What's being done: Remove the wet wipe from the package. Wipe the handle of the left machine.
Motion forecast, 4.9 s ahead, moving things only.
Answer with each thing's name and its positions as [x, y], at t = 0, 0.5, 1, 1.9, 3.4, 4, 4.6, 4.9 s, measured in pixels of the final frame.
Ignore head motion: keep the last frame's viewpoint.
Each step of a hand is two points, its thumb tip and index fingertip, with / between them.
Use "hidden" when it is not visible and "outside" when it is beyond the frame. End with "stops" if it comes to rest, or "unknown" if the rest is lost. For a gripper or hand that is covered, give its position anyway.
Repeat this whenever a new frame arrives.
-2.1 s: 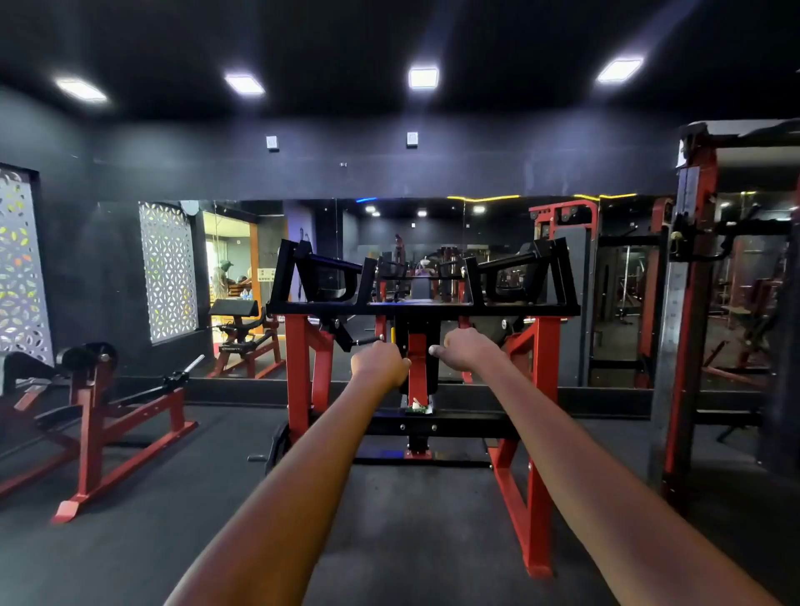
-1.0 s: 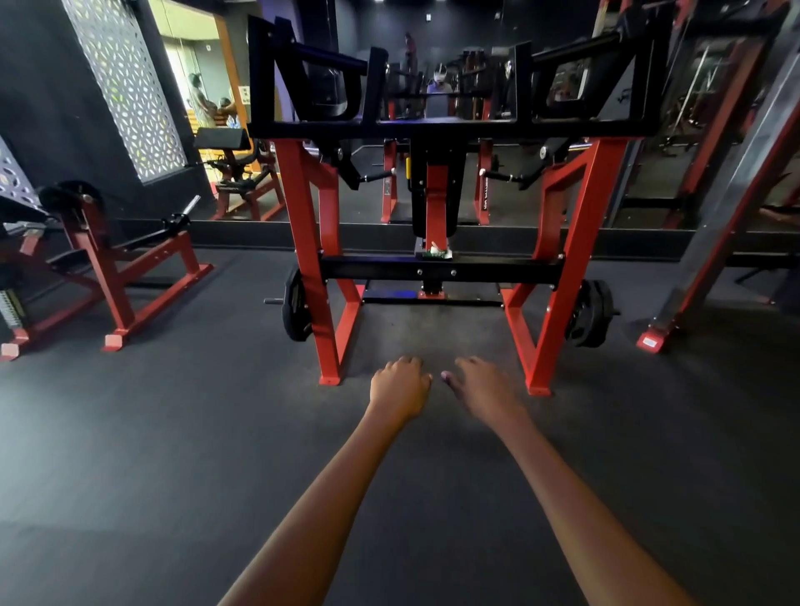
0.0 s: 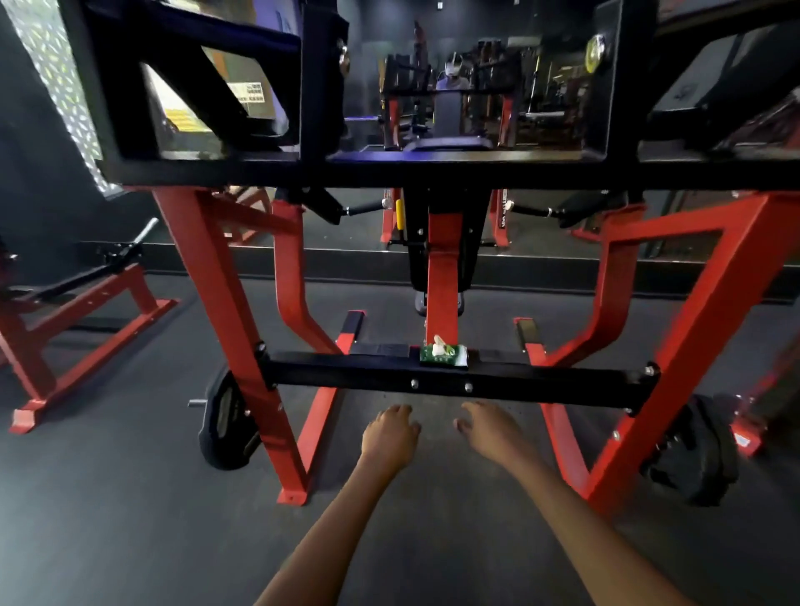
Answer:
white wet wipe: [439, 345] [439, 345] [438, 346] [442, 341] [358, 307] [186, 394] [82, 325] [79, 281]
left hand: [417, 410]/[410, 399] [420, 352]/[414, 349] [434, 350]/[425, 338] [434, 356]/[428, 343] [319, 330]/[314, 327] [129, 418]/[122, 415] [37, 333]/[36, 337] [46, 287]/[44, 294]
right hand: [455, 413]/[463, 405] [454, 339]/[453, 338] [435, 336]/[442, 340] [446, 336]/[446, 339] [356, 308]/[358, 308] [179, 385]/[185, 382] [80, 313]/[86, 313] [79, 275]/[86, 275]

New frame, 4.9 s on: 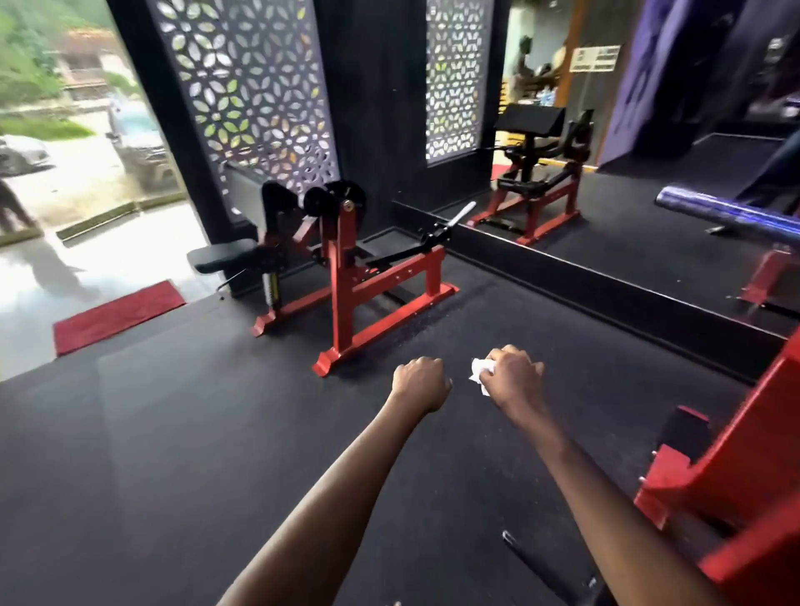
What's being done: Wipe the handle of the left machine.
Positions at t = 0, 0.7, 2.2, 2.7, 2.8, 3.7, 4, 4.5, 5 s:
white wet wipe: [481, 372] [485, 233] [486, 150] [458, 147] [448, 145] [402, 156] [403, 154] [389, 165] [370, 162]
left hand: [447, 378]/[436, 379] [466, 224]/[461, 227] [477, 152]/[474, 155] [450, 151]/[446, 154] [443, 150]/[438, 154] [404, 158]/[402, 163] [403, 159]/[401, 163] [391, 167]/[383, 168] [369, 165]/[370, 165]
right hand: [489, 368]/[492, 365] [490, 224]/[493, 225] [489, 147]/[488, 149] [458, 142]/[457, 146] [449, 141]/[449, 145] [402, 153]/[400, 155] [402, 151]/[400, 154] [386, 163]/[386, 165] [369, 158]/[372, 158]

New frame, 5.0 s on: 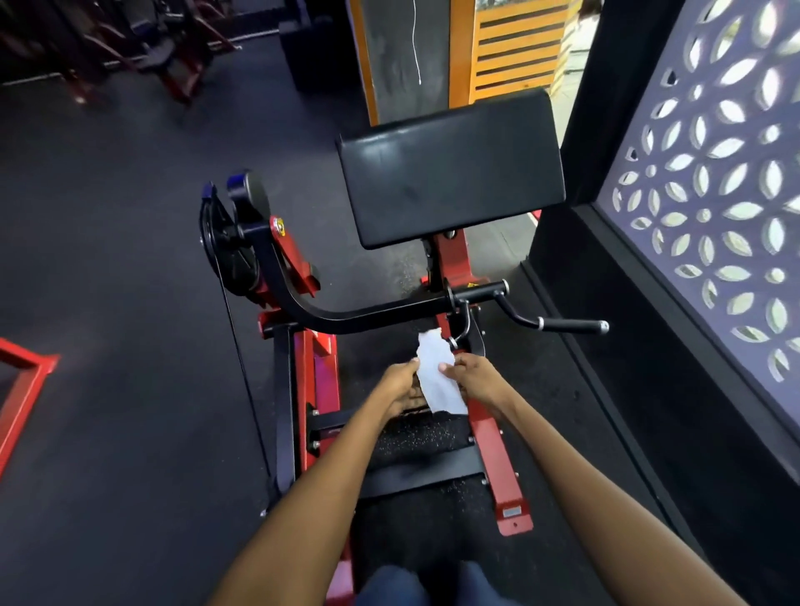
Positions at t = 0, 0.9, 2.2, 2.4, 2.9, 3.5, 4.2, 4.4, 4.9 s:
white wet wipe: [439, 372] [418, 298] [434, 307] [440, 332] [437, 327] [444, 342] [400, 364] [459, 383] [425, 364]
left hand: [418, 360]/[430, 369] [407, 292]/[410, 286] [399, 319]/[394, 315] [387, 325]/[384, 311] [406, 316]/[416, 297] stops
right hand: [439, 363]/[440, 373] [422, 294]/[421, 291] [442, 308]/[437, 303] [448, 334]/[442, 329] [443, 334]/[437, 322] [448, 367]/[437, 341] [405, 380]/[396, 371] [455, 393]/[461, 377] [430, 356]/[435, 358]

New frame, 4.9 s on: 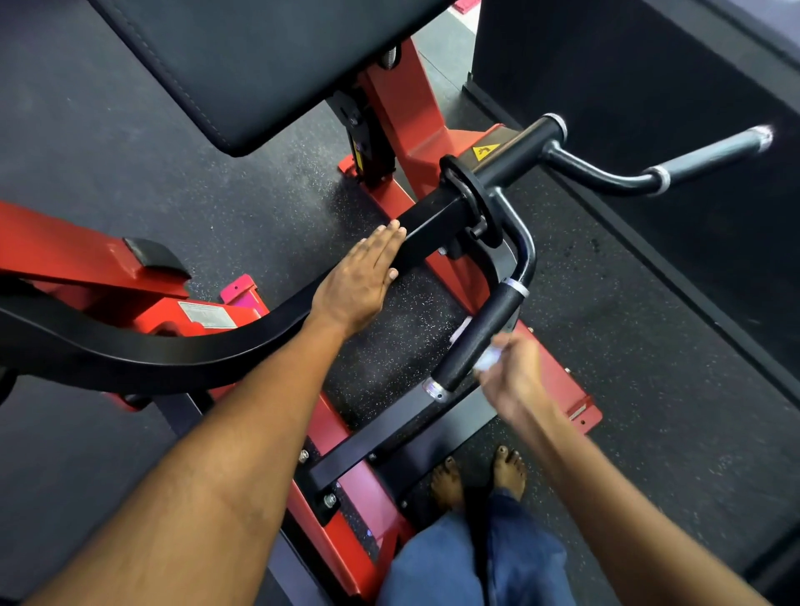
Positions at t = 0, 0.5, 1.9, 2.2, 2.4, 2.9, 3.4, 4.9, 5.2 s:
white wet wipe: [481, 352] [518, 359] [552, 302] [502, 285] [550, 322] [487, 374] [440, 358] [447, 386] [510, 364]
left hand: [389, 268]/[394, 229] [391, 267]/[393, 228] [389, 269]/[393, 230] [391, 270]/[393, 231] [389, 269]/[392, 231] [388, 269]/[393, 230] [387, 269]/[393, 228] [389, 270]/[393, 230] [404, 261]/[396, 222]
right hand: [491, 340]/[488, 327] [529, 366]/[519, 342] [566, 310]/[554, 283] [533, 288]/[499, 274] [578, 322]/[552, 296] [498, 389]/[474, 361] [473, 384]/[439, 363] [457, 389]/[435, 367] [524, 374]/[510, 344]

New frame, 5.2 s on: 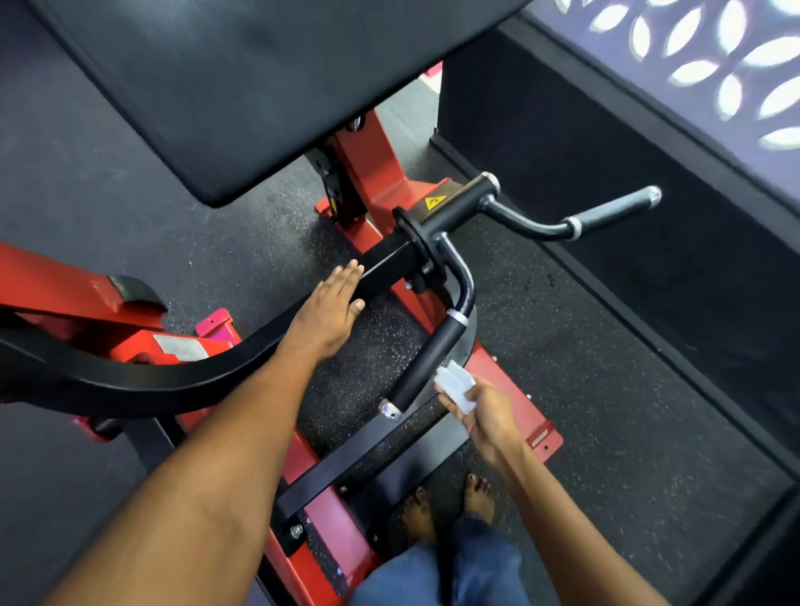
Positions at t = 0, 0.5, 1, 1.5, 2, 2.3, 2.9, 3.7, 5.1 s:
white wet wipe: [455, 385] [603, 255] [584, 211] [629, 192] [634, 190] [634, 221] [652, 194] hidden [577, 218]
left hand: [362, 295]/[356, 262] [500, 201]/[483, 170] [513, 195]/[480, 171] [504, 205]/[476, 175] [504, 202]/[477, 173] stops
right hand: [467, 394]/[455, 368] [603, 258]/[602, 238] [615, 237]/[594, 203] [637, 215]/[619, 196] [649, 224]/[635, 188] [630, 226]/[628, 204] [647, 213]/[653, 184] [604, 199]/[595, 210] [571, 231]/[550, 213]

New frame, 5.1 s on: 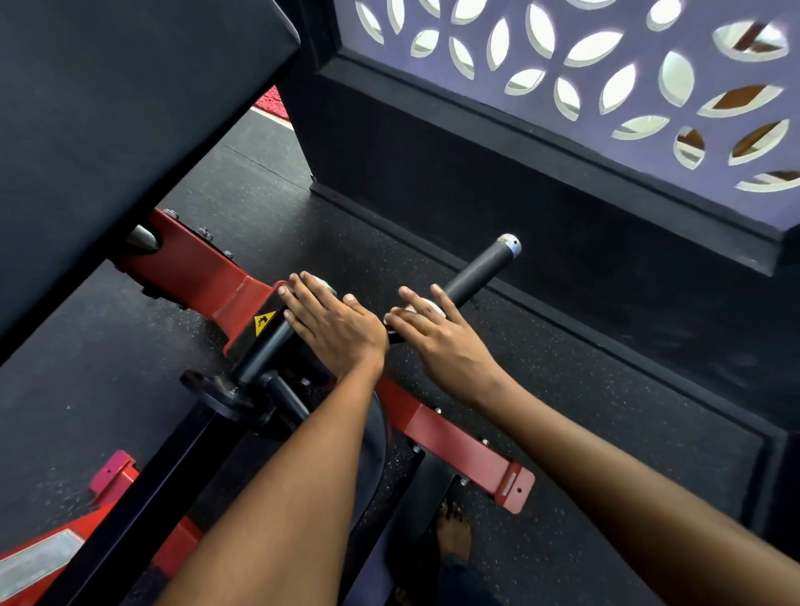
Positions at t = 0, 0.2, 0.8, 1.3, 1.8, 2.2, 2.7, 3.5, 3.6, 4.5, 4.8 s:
white wet wipe: [425, 307] [453, 344] [456, 272] [513, 259] [504, 236] [475, 259] [519, 335] [483, 327] [484, 313] hidden hidden
left hand: [340, 297]/[297, 274] [340, 297]/[296, 275] [340, 296]/[297, 275] [340, 296]/[297, 275] [340, 296]/[297, 275] [339, 296]/[296, 275] [340, 297]/[297, 275] [360, 295]/[311, 270] [367, 298]/[337, 268] unknown
right hand: [421, 329]/[396, 306] [484, 366]/[452, 335] [489, 299]/[459, 266] [510, 265]/[495, 256] [520, 262]/[509, 230] [492, 263]/[481, 261] [535, 324]/[532, 297] [492, 321]/[483, 327] [492, 305]/[491, 319] unknown

